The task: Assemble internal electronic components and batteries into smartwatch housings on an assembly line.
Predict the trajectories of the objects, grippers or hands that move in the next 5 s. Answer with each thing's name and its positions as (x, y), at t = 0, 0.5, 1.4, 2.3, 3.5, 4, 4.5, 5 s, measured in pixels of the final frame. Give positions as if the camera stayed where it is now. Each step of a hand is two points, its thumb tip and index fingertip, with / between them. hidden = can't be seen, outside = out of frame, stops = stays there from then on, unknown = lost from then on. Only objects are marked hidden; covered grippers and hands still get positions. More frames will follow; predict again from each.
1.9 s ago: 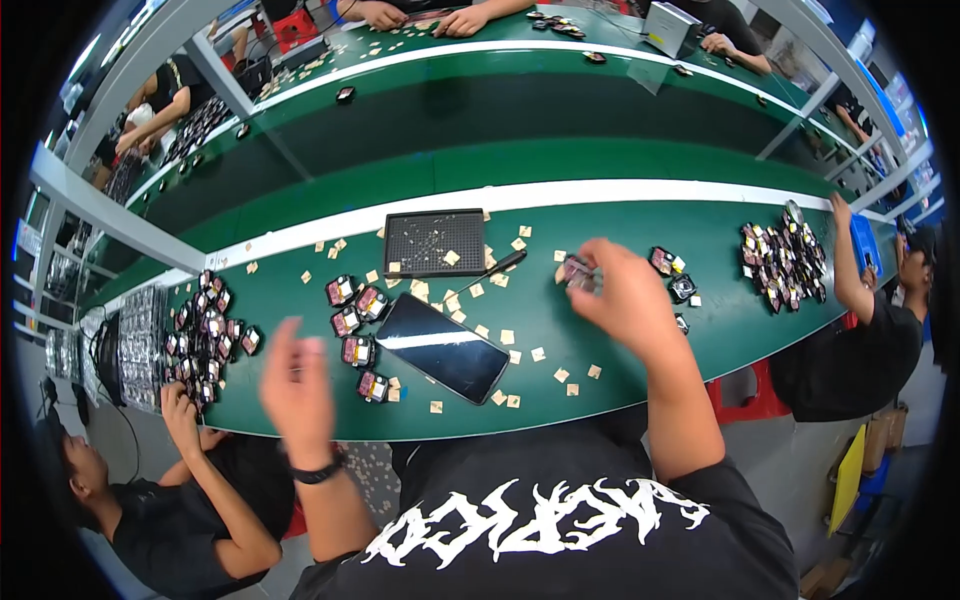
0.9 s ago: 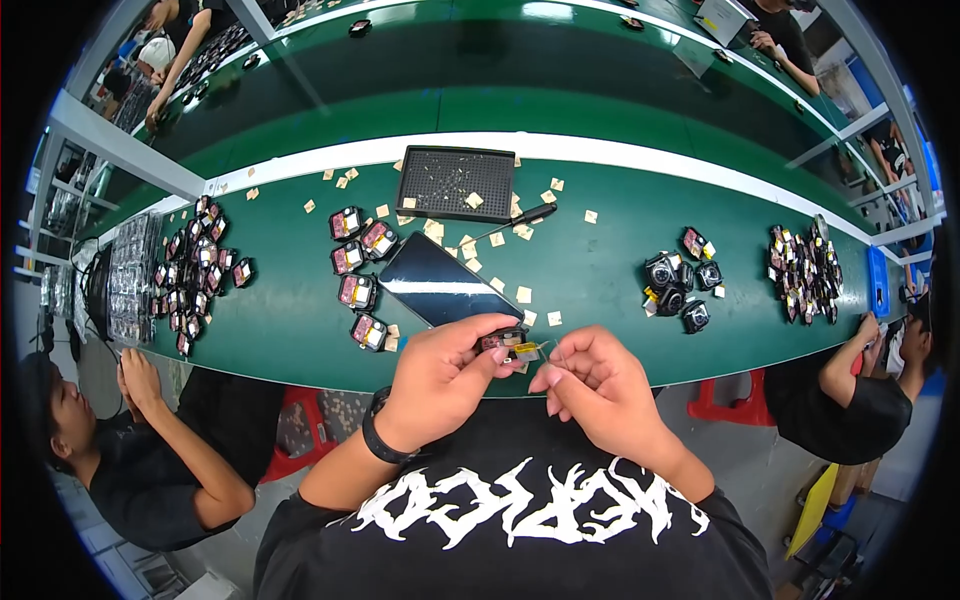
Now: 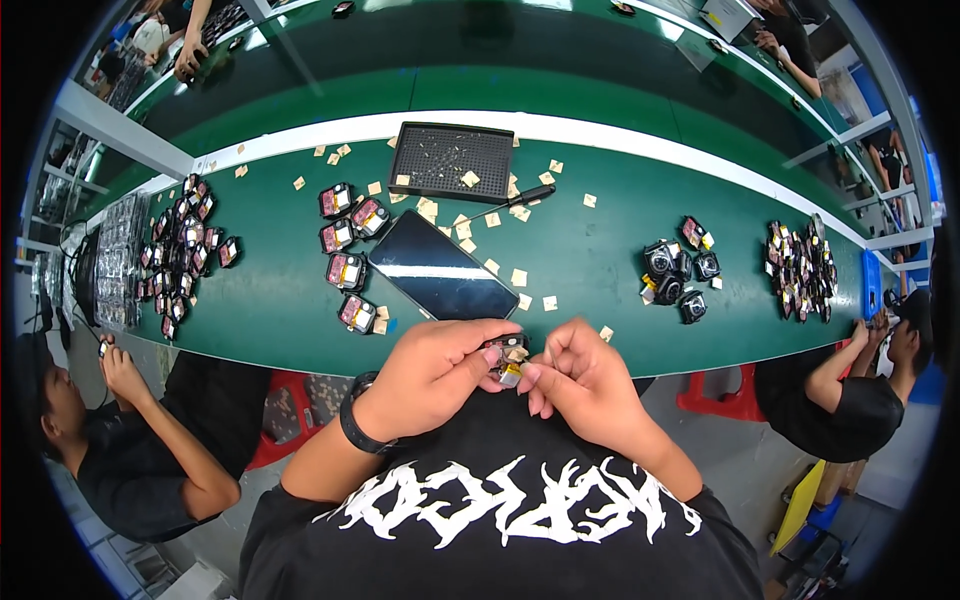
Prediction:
black smartwatch housing with battery: (506, 355) (498, 343) (504, 349) (509, 346) (514, 355) (514, 357) (518, 370) (525, 384)
metal tweezers: (530, 361) (571, 361) (550, 376) hidden (575, 341) (568, 353) (562, 388) (554, 428)
small tan adhesive backing paper: (516, 355) (570, 331) (533, 378) (578, 361) hidden hidden (590, 371) (534, 427)
left hand: (489, 349)/(512, 329) (494, 352)/(507, 319) (502, 365)/(513, 333) (510, 353)/(515, 332) (514, 374)/(526, 349) (510, 368)/(523, 346) (490, 381)/(528, 343) (492, 398)/(538, 358)
right hand: (532, 368)/(546, 362) (543, 380)/(551, 366) (545, 375)/(531, 349) (535, 356)/(546, 355) (530, 353)/(535, 350) (527, 362)/(536, 369) (545, 377)/(554, 351) (564, 398)/(554, 380)

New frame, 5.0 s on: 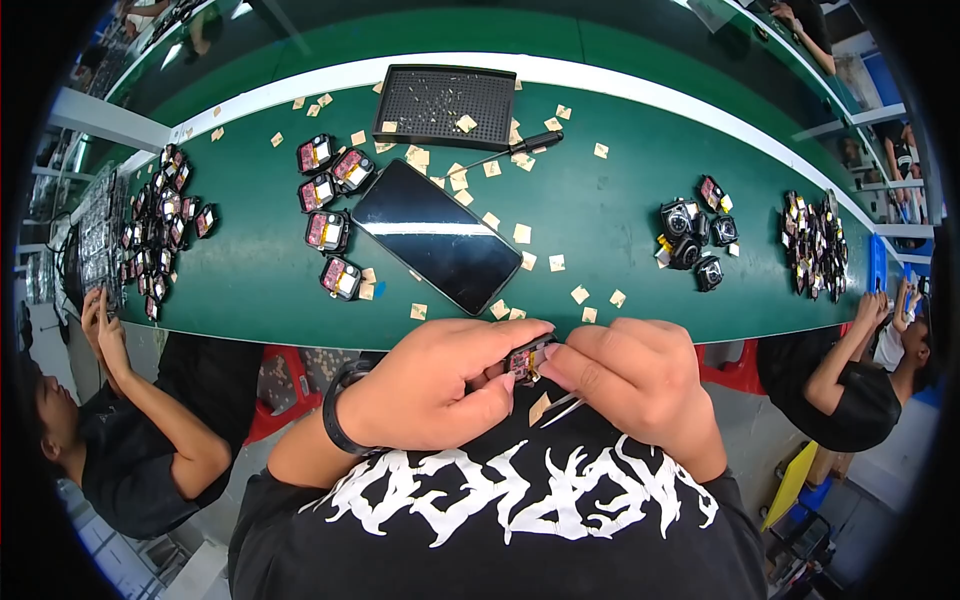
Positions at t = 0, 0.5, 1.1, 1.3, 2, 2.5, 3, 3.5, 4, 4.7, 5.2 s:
black smartwatch housing with battery: (530, 357) (514, 345) (521, 343) (522, 345) (530, 353) (532, 352) (535, 355) (510, 337) (503, 325) (512, 346) (454, 312)
metal tweezers: (562, 408) (583, 387) (607, 362) (572, 386) (545, 385) (543, 383) (540, 387) (535, 373) (540, 373) (522, 370) (589, 331)
small tan adhesive backing paper: (540, 406) (596, 361) hidden hidden hidden hidden hidden hidden hidden hidden hidden
left hand: (492, 372)/(545, 327) (487, 353)/(533, 319) (492, 346)/(535, 313) (495, 340)/(537, 316) (503, 345)/(541, 323) (497, 343)/(535, 320) (501, 346)/(541, 320) (496, 349)/(527, 313) (492, 342)/(514, 303) (473, 360)/(521, 312) (436, 325)/(455, 275)
right hand: (574, 373)/(563, 353) (593, 372)/(596, 360) (589, 378)/(603, 356) (601, 388)/(592, 361) (588, 382)/(588, 371) (587, 385)/(588, 372) (586, 392)/(584, 376) (584, 380)/(585, 365) (588, 373)/(589, 361) (572, 386)/(562, 365) (612, 340)/(622, 320)

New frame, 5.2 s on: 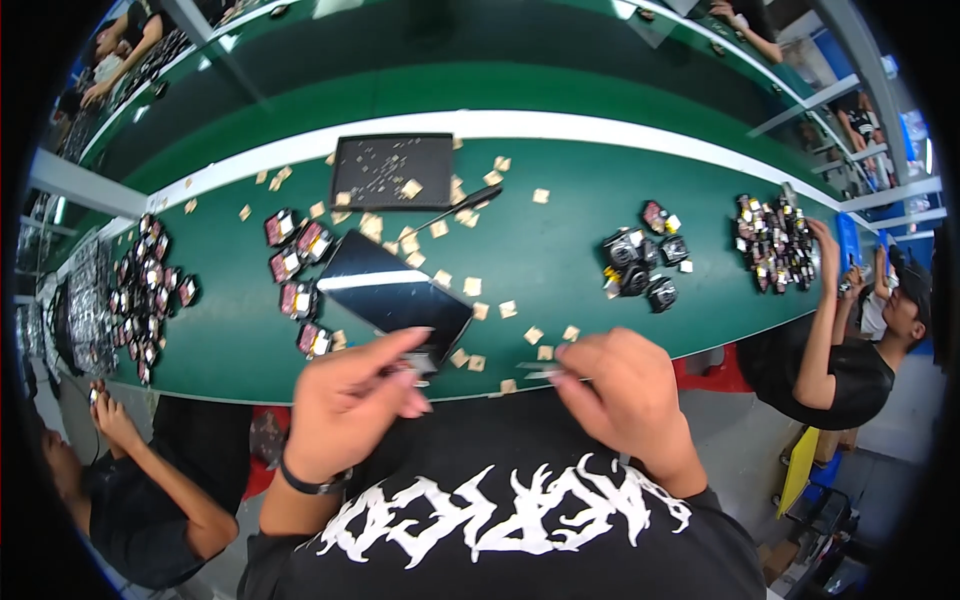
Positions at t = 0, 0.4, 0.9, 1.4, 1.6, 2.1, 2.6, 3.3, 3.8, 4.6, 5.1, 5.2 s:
black smartwatch housing with battery: (415, 364) (204, 307) (210, 295) stops
black smartwatch housing with battery: (633, 280) (618, 258) (593, 280) (557, 309) (474, 349) (483, 335) (492, 354) (480, 350) (479, 353) (479, 371) stops
metal tweezers: (540, 369) (608, 248) (607, 250) hidden hidden hidden hidden hidden hidden (524, 387) (523, 378) hidden
left hand: (401, 378)/(413, 332) (209, 310)/(206, 302) (213, 296)/(203, 284) (419, 352)/(427, 298) (471, 353)/(491, 303) (471, 330)/(486, 317) (487, 362)/(493, 331) (464, 350)/(478, 325) (466, 365)/(476, 334) (479, 377)/(487, 352) stops
right hand: (565, 373)/(568, 356) (600, 277)/(631, 240) (612, 267)/(628, 236) (561, 321)/(581, 298) (506, 335)/(519, 327) (534, 345)/(522, 333) (532, 348)/(516, 344) (520, 374)/(529, 363) (514, 369)/(536, 368) (520, 388)/(515, 360) (516, 389)/(521, 378) (514, 386)/(522, 376)

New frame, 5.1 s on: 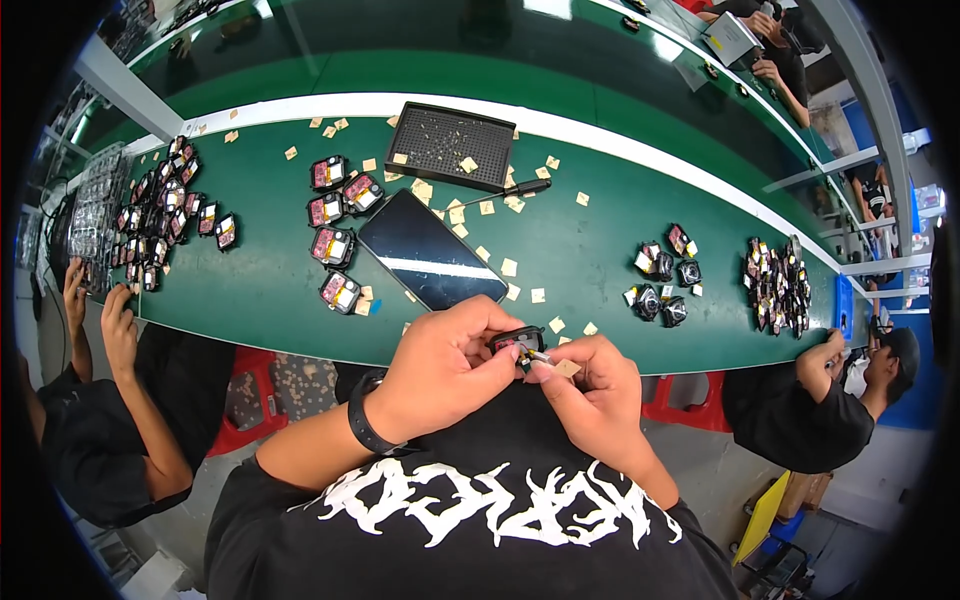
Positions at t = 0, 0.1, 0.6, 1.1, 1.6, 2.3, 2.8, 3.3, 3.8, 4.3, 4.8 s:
black smartwatch housing with battery: (518, 343) (517, 344) (518, 341) (516, 352) (451, 302) (236, 248) stops
black smartwatch housing with battery: (645, 303) (645, 303) (645, 303) (645, 303) (645, 303) (649, 303) (542, 307) (511, 316) (514, 317) (516, 321) (517, 326)
metal tweezers: (546, 361) hidden hidden hidden hidden (639, 295) (604, 321) (583, 336) (560, 352) (550, 339) (553, 355)
small tan adhesive backing paper: (567, 367) (573, 361) (569, 348) (578, 335) (605, 319) (631, 303) (613, 299) (563, 357) (547, 350) hidden hidden
left hand: (509, 354)/(516, 336) (507, 354)/(514, 338) (513, 361)/(520, 337) (509, 372)/(522, 345) (428, 308)/(439, 278) (218, 226)/(205, 216) (544, 326)/(556, 297) (517, 330)/(524, 284) (505, 329)/(524, 277) (508, 336)/(526, 283) (506, 339)/(524, 300)
right hand: (538, 371)/(544, 361) (536, 368)/(544, 360) (531, 355)/(529, 348) (529, 355)/(538, 352) (628, 330)/(647, 306) (647, 314)/(656, 287) (572, 317)/(570, 306) (551, 356)/(569, 381) (556, 355)/(558, 363) (553, 357)/(567, 346) (541, 357)/(556, 347)

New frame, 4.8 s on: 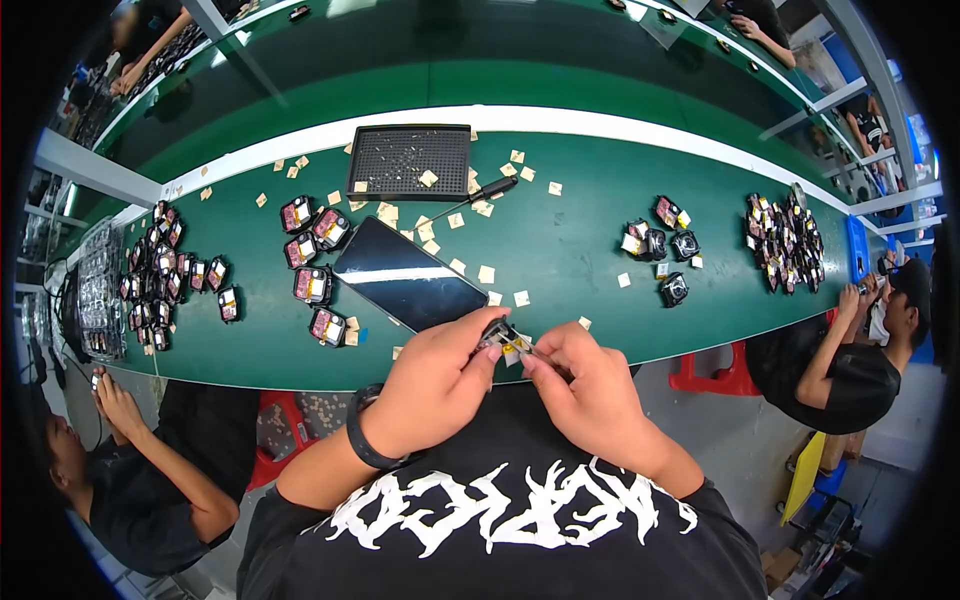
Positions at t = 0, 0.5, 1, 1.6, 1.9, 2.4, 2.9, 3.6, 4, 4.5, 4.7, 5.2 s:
black smartwatch housing with battery: (499, 336) (491, 347) (496, 346) (498, 343) (498, 346) (503, 348) (488, 348) (490, 360) (266, 277) (235, 265) (237, 258) (255, 261)
left hand: (491, 351)/(503, 308) (492, 364)/(514, 328) (500, 361)/(513, 330) (499, 357)/(517, 326) (502, 362)/(523, 325) (502, 369)/(518, 324) (493, 359)/(509, 335) (487, 376)/(515, 336) (274, 282)/(277, 267) (226, 268)/(207, 252) (232, 260)/(214, 238) (457, 317)/(465, 287)
right hand: (531, 363)/(545, 350) (529, 382)/(538, 349) (527, 364)/(527, 350) (519, 358)/(518, 345) (519, 357)/(517, 346) (516, 347)/(523, 326) (586, 330)/(583, 323) (526, 392)/(499, 352) (669, 320)/(699, 281) (660, 310)/(683, 289) (656, 302)/(685, 279) (661, 302)/(677, 295)

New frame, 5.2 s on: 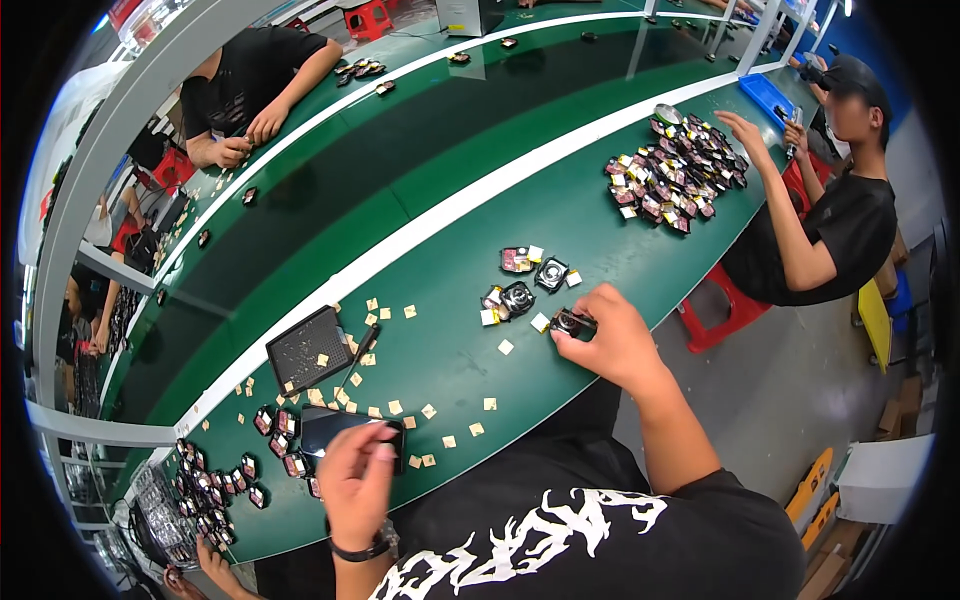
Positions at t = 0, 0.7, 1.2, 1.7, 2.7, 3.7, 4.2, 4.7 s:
black smartwatch housing with battery: (571, 324) (493, 386) (490, 396) (500, 404) stops
small tan adhesive backing paper: hidden (500, 382) (493, 394) (503, 401) hidden (521, 395) (505, 364) (528, 373)
left hand: (383, 449)/(377, 426) (489, 407)/(492, 378) (484, 407)/(487, 393) (492, 411)/(501, 393) (495, 415)/(505, 397) (493, 412)/(508, 402) (506, 420)/(514, 411) (499, 415)/(504, 404)
right hand: (564, 334)/(580, 314) (516, 389)/(498, 392) (523, 416)/(527, 408) (528, 415)/(533, 409) (536, 422)/(540, 414) (540, 412)/(543, 406) (507, 394)/(506, 384) (524, 413)/(523, 404)

